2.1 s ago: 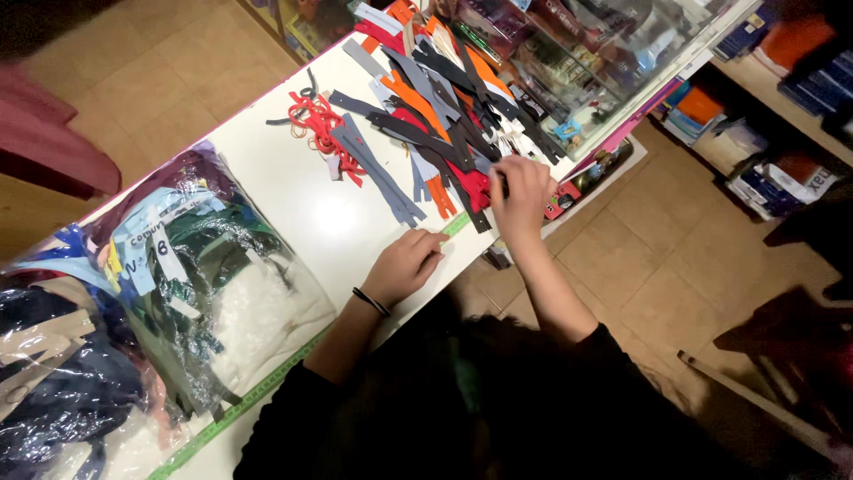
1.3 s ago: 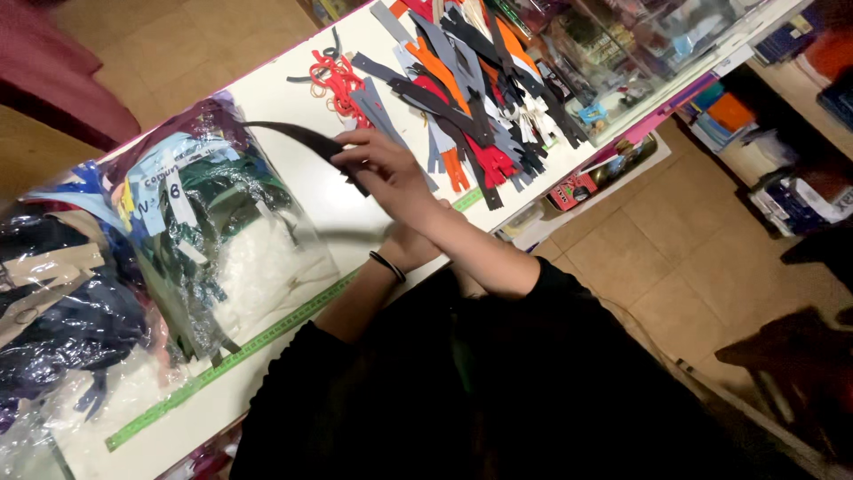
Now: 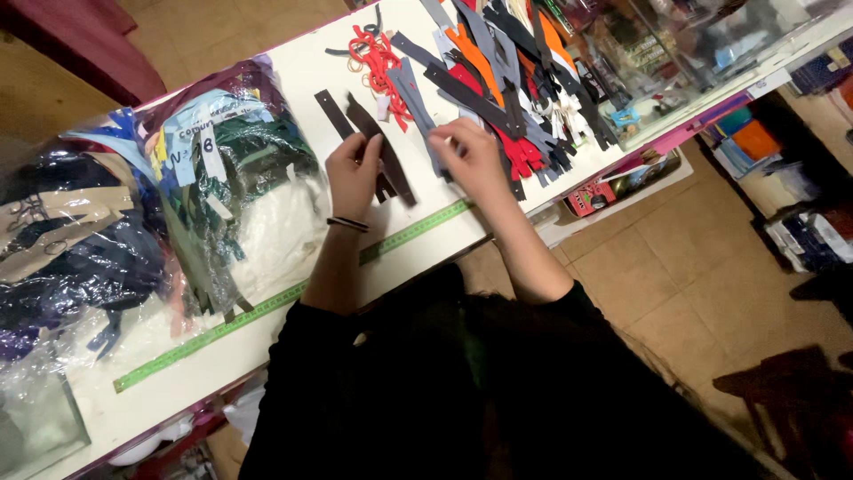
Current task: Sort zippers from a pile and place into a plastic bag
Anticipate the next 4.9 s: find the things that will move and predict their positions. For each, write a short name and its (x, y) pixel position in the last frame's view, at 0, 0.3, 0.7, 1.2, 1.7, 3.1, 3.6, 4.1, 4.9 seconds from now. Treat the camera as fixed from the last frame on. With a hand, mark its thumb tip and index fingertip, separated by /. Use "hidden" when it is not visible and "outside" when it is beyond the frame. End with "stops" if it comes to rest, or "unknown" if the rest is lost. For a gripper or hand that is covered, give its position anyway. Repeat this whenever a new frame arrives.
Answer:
dark brown zipper: (382, 151) (368, 170) (372, 167) (372, 167) (372, 167) (372, 167) hidden hidden hidden
black zipper: (514, 113) (511, 114) (497, 130) (368, 123) (352, 147) (352, 145) hidden hidden hidden
dark brown zipper: (505, 164) (505, 164) (507, 168) (509, 174) (511, 179) (384, 107) (363, 118) (360, 115) hidden
dark brown zipper: (471, 99) (471, 99) (471, 99) (471, 99) (471, 99) (471, 99) (460, 108) (387, 134) (361, 142)
left hand: (376, 141)/(374, 146) (365, 157)/(328, 121) (404, 144)/(397, 140) (358, 140)/(348, 124) (372, 140)/(355, 130) (367, 147)/(366, 126) (392, 172)/(378, 148) (383, 149)/(376, 127) (386, 146)/(387, 148)
right hand: (433, 141)/(432, 135) (508, 123)/(521, 108) (472, 128)/(478, 129) (465, 156)/(471, 154) (506, 184)/(519, 189) (444, 181)/(442, 175) (485, 144)/(490, 136) (390, 192)/(387, 196) (432, 167)/(426, 163)

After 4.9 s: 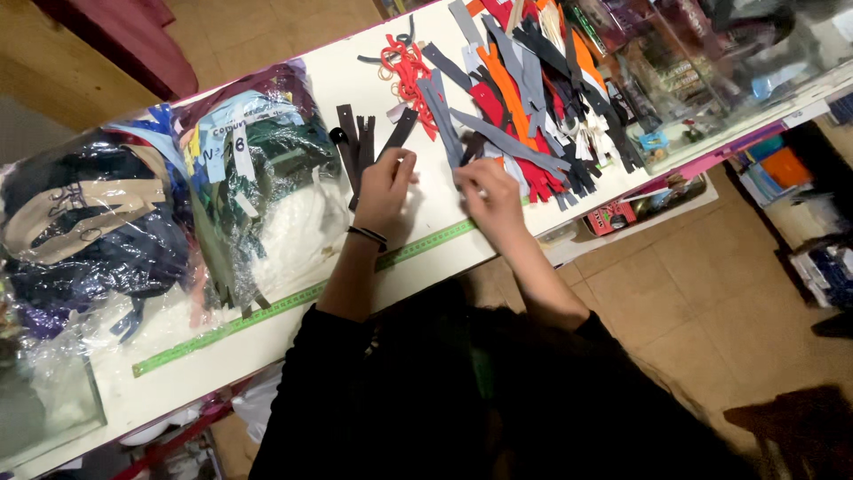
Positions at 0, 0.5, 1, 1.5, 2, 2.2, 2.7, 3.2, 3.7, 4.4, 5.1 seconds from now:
dark brown zipper: (471, 149) (341, 132) (349, 140) hidden hidden hidden hidden hidden hidden hidden hidden
orange zipper: (507, 91) (507, 91) (507, 91) (507, 91) (507, 91) (514, 91) (525, 81) (522, 103) stops
dark brown zipper: hidden hidden hidden hidden (503, 100) (503, 100) (503, 100) (507, 102) (498, 94) (352, 136) (351, 161)
dark brown zipper: hidden hidden hidden hidden hidden hidden hidden hidden (500, 107) (376, 159) (446, 91)
left hand: (413, 156)/(413, 158) (352, 149)/(327, 128) (368, 160)/(357, 157) (383, 161)/(378, 162) (386, 164)/(382, 163) (389, 165)/(384, 164) (392, 169)/(389, 166) (397, 170)/(394, 169) (407, 166)/(406, 161) (354, 157)/(349, 148) (363, 189)/(341, 156)
right hand: (457, 181)/(451, 176) (482, 148)/(475, 140) (512, 122)/(522, 123) (513, 123)/(519, 125) (522, 120)/(538, 91) (531, 121)/(537, 98) (543, 109)/(549, 108) (510, 121)/(526, 119) (499, 105)/(507, 105) (407, 189)/(401, 184) (426, 139)/(434, 116)

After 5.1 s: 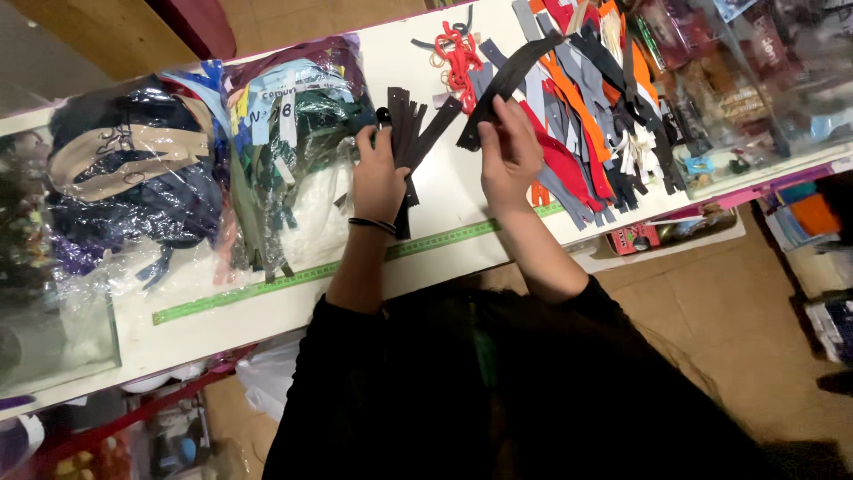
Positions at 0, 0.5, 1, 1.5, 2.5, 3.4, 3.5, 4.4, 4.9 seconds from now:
dark brown zipper: (505, 83) (428, 142) (423, 122) stops
dark brown zipper: hidden hidden (652, 118) (656, 128) (444, 188) (437, 162) hidden hidden hidden
black zipper: hidden hidden hidden hidden (585, 152) (501, 177) (506, 159) (433, 165) hidden
dark brown zipper: hidden hidden hidden hidden hidden (685, 158) (685, 158) (666, 166) (534, 131)
left hand: (405, 171)/(389, 133) (405, 146)/(403, 122) (434, 180)/(430, 161) (448, 185)/(440, 157) (441, 159)/(452, 155) (425, 147)/(417, 119) (435, 149)/(427, 123) (401, 161)/(429, 137) (446, 167)/(457, 144)
right hand: (485, 126)/(499, 103) (435, 190)/(425, 161) (662, 133)/(658, 123) (660, 161)/(677, 139) (543, 173)/(547, 164) (546, 178)/(548, 173) (540, 169)/(541, 162) (654, 178)/(668, 171) (541, 167)/(541, 160)

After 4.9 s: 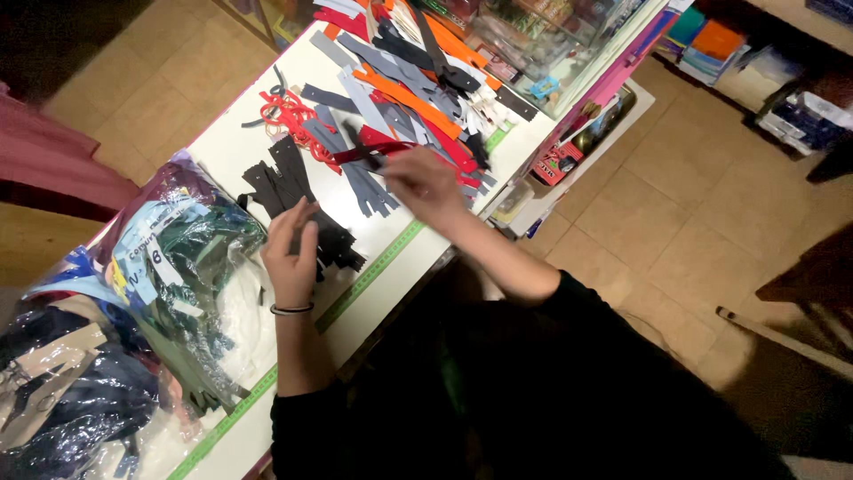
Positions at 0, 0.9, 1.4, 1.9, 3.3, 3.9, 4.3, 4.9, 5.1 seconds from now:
dark brown zipper: (367, 149) (309, 227) hidden hidden hidden hidden hidden hidden hidden
dark brown zipper: (435, 51) (434, 52) (312, 215) (308, 219) hidden hidden hidden hidden hidden
dark brown zipper: (514, 103) (514, 103) (514, 103) (507, 100) (304, 225) hidden hidden hidden hidden
dark brown zipper: hidden hidden hidden hidden (502, 89) (274, 210) (294, 219) hidden hidden
left hand: (310, 224)/(306, 200) (292, 221)/(270, 200) (307, 221)/(298, 208) (286, 226)/(266, 215) (307, 221)/(293, 215) (264, 224)/(244, 212) (297, 227)/(285, 217) (388, 179)/(370, 157) (436, 103)/(397, 88)
right hand: (386, 178)/(379, 174) (444, 69)/(446, 73) (338, 267)/(332, 262) (502, 107)/(503, 96) (499, 89)/(506, 83) (302, 211)/(298, 203) (329, 215)/(326, 211) (476, 110)/(483, 85) (467, 113)/(456, 91)

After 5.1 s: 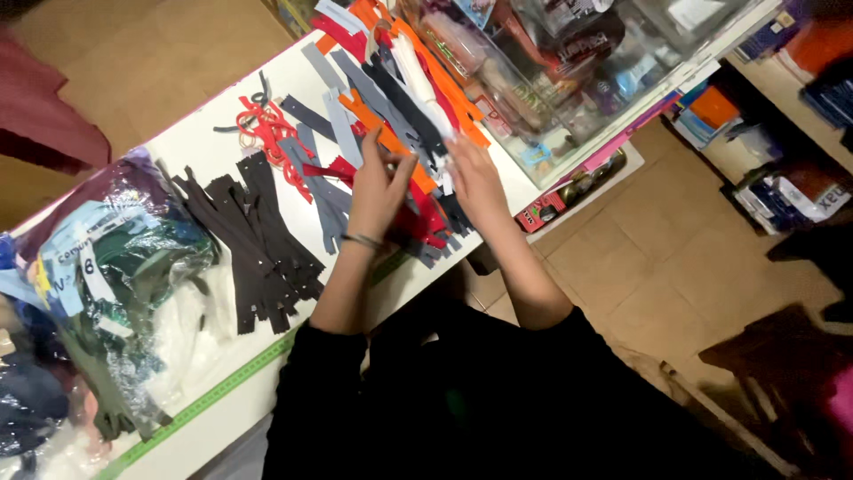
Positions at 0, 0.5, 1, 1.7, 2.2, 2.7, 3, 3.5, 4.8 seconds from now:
bundle of white zippers: (424, 91) (410, 123) (392, 126) (416, 134) (442, 143) (442, 143) (442, 143) (442, 143) (368, 109)
dark brown zipper: hidden hidden hidden (446, 128) (338, 213) (281, 251) (281, 251) hidden hidden
dark brown zipper: hidden hidden hidden hidden hidden (459, 205) (459, 163) (296, 169) (268, 245)
red zipper: (440, 87) (440, 87) (440, 87) (440, 87) (440, 87) (440, 87) (440, 87) (440, 87) (414, 140)
long orange zipper: hidden hidden hidden hidden hidden hidden hidden (439, 82) (421, 89)
left hand: (417, 157)/(380, 129) (407, 137)/(387, 118) (397, 142)/(389, 121) (373, 147)/(398, 144) (300, 191)/(304, 197) (242, 239)/(228, 234) (392, 211)/(391, 205) (324, 210)/(328, 215) (393, 227)/(360, 198)
right hand: (450, 164)/(443, 140) (460, 179)/(445, 175) (451, 144)/(446, 125) (449, 134)/(440, 129) (431, 178)/(410, 161) (451, 211)/(462, 217) (476, 159)/(480, 164) (437, 226)/(434, 217) (421, 162)/(393, 151)

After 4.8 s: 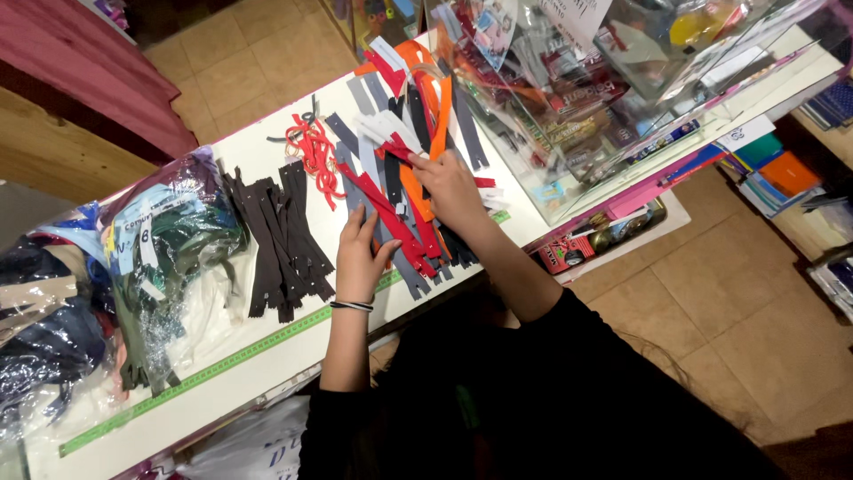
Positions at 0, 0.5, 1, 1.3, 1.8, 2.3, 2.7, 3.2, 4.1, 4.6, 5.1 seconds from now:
bundle of white zippers: (393, 133) (426, 62) (416, 93) (413, 100) (432, 120) (432, 120) (432, 120) (432, 120) hidden hidden hidden
red zipper: (433, 165) (432, 69) (430, 104) (439, 111) (450, 121) (450, 121) (450, 121) (450, 121) hidden hidden hidden
long orange zipper: (441, 120) (460, 76) (427, 79) (468, 153) (468, 153) (468, 153) (468, 153) (468, 153) hidden hidden hidden
bunch of red and gray zippers: (391, 220) (391, 220) (391, 220) (391, 220) (381, 209) (402, 184) (394, 189) (410, 209) stops
dark brown zipper: hidden hidden hidden hidden hidden hidden (254, 266) (248, 269) (141, 434) (106, 453) (110, 446)
left hand: (401, 241)/(376, 211) (392, 239)/(372, 212) (379, 242)/(371, 218) (376, 239)/(369, 218) (376, 239)/(374, 224) (342, 253)/(331, 239) (317, 286)/(290, 272) (254, 299)/(250, 284) (74, 479)/(63, 476) outside outside
right hand: (436, 186)/(412, 173) (460, 106)/(436, 89) (444, 144)/(440, 140) (416, 162)/(417, 144) (384, 267)/(378, 235) (402, 228)/(396, 207) (380, 235)/(384, 231) (313, 304)/(301, 286) (182, 444)/(171, 445) (191, 450)/(164, 443) (202, 441)/(165, 438)

